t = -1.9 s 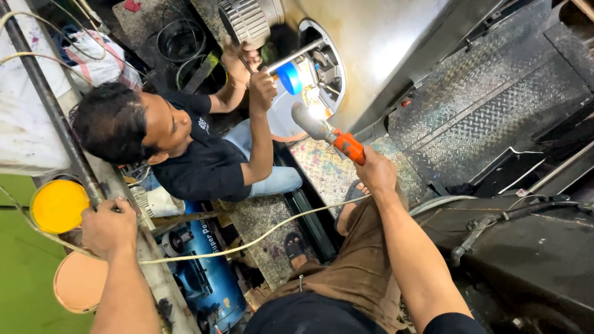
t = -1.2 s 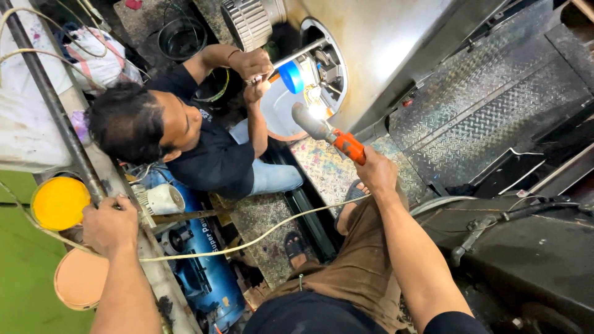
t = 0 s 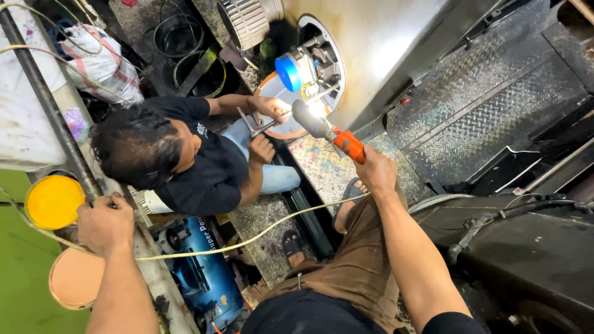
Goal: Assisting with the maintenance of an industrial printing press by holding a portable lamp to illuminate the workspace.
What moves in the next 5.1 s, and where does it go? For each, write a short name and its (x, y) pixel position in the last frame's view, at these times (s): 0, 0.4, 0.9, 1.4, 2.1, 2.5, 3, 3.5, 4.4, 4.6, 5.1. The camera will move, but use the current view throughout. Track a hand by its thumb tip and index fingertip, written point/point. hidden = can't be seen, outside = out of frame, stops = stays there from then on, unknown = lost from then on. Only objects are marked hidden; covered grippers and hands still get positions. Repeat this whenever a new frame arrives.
portable work lamp with orange handle: (332, 134) (331, 134) (332, 134) (332, 135) (347, 146) (352, 161) (345, 163) stops
right hand: (357, 160)/(367, 156) (357, 159)/(366, 156) (357, 159)/(365, 154) (357, 159)/(367, 155) (376, 167)/(381, 161) (383, 179)/(389, 173) (380, 177)/(385, 171) (379, 175)/(384, 171) stops

